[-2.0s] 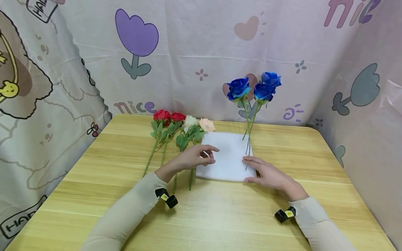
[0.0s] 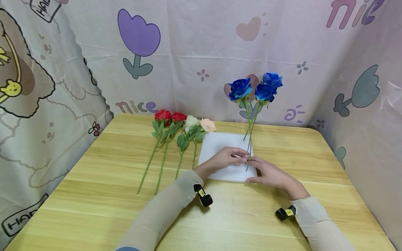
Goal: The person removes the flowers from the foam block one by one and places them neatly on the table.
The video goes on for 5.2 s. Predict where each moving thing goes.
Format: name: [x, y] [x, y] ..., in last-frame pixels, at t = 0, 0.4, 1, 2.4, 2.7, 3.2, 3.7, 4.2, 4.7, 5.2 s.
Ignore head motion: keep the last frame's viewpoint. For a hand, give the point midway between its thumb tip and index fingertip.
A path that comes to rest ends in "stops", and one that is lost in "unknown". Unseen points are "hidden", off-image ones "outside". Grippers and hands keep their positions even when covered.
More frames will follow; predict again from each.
blue rose with light-blue petals: [249, 121] [249, 121] [251, 121] [243, 115] [244, 112] [240, 112] [229, 110] [219, 109] [205, 110] [191, 112]
left hand: [245, 159] [247, 162] [249, 163] [246, 154] [244, 153] [232, 149] [213, 145] [200, 143] [186, 144] [175, 146]

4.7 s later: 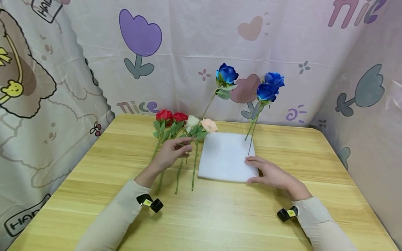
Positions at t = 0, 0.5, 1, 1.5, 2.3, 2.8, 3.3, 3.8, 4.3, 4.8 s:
blue rose with light-blue petals: [206, 110] [192, 112] [177, 116] [163, 126] [141, 136] [134, 141] [134, 146] [137, 147] stops
left hand: [188, 144] [177, 146] [163, 149] [148, 154] [130, 160] [122, 163] [119, 166] [122, 164] stops

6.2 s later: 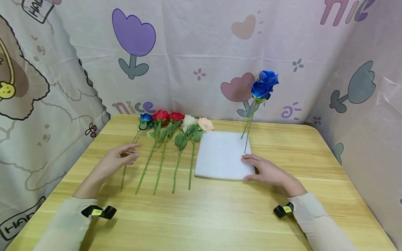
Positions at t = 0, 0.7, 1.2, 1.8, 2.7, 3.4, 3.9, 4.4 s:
left hand: [133, 150] [161, 144] [177, 142] [199, 137] [220, 133] [230, 134] [238, 136] [243, 140]

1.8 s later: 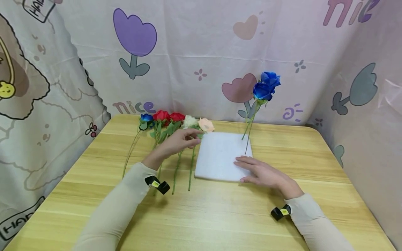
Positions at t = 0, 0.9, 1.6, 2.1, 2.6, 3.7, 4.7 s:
deep blue rose: [253, 119] [253, 119] [253, 119] [253, 119] [253, 119] [252, 118] [245, 113]
left hand: [199, 138] [220, 134] [231, 135] [238, 137] [243, 142] [246, 148] [242, 142]

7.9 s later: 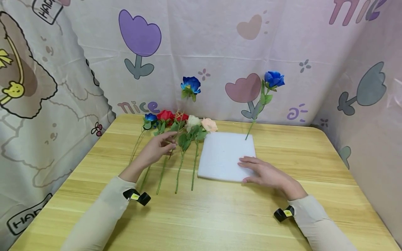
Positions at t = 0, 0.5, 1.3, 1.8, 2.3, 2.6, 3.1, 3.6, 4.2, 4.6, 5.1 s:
deep blue rose: [180, 117] [166, 122] [137, 127] [126, 132] [123, 140] [123, 146] stops
left hand: [172, 139] [155, 144] [126, 148] [114, 152] [108, 157] [110, 159] [111, 160] [111, 161] [111, 160] [110, 158] [114, 154]

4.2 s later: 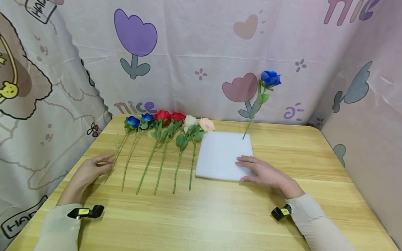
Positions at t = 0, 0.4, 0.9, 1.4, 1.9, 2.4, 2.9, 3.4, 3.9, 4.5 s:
left hand: [107, 161] [106, 159] [110, 155] [122, 152] [137, 148] [158, 140] [176, 134] [193, 130] [207, 127] [220, 125]

